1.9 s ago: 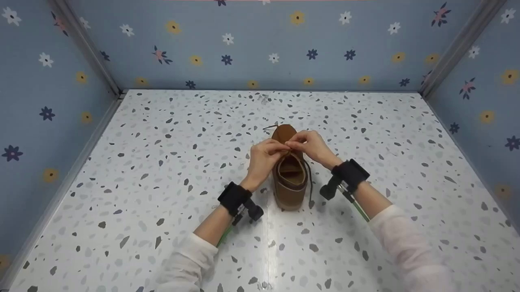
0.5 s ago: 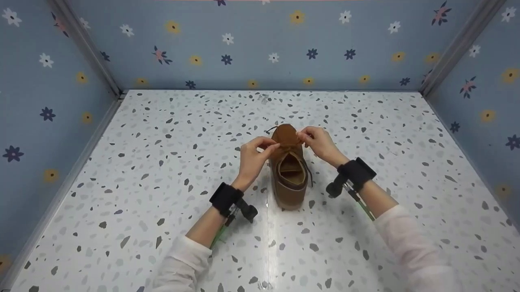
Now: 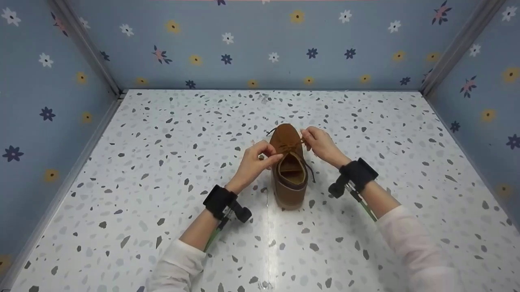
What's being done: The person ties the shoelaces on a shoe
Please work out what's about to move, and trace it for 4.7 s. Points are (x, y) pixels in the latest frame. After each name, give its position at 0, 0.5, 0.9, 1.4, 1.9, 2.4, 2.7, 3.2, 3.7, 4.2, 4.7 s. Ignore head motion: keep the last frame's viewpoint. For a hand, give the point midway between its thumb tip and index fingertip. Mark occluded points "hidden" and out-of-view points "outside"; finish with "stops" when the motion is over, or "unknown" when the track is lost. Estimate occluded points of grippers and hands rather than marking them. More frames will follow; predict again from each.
left hand: (270, 151) (267, 149) (266, 153) (265, 151) (258, 154) (254, 155) (254, 156) (254, 156) (266, 158) (259, 161) (256, 166)

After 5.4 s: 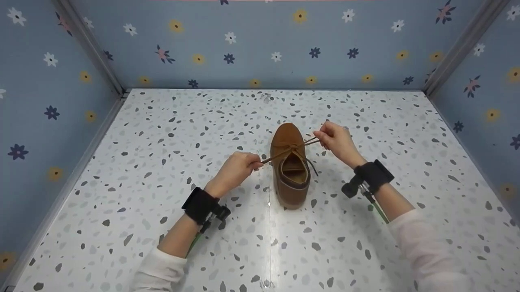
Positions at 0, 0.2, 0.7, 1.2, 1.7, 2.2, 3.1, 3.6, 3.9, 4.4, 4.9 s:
left hand: (256, 163) (256, 163) (255, 162) (253, 161) (249, 158) (249, 158) (248, 158) (249, 158) (250, 149) (262, 154) (281, 144)
right hand: (312, 131) (312, 132) (315, 134) (316, 133) (320, 134) (321, 136) (323, 136) (323, 136) (320, 132) (309, 129) (307, 127)

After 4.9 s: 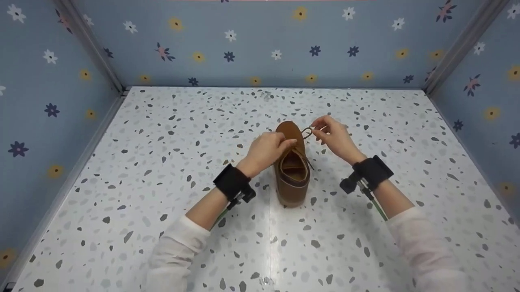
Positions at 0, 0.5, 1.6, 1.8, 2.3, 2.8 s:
right hand: (307, 125) (293, 136) (296, 142) stops

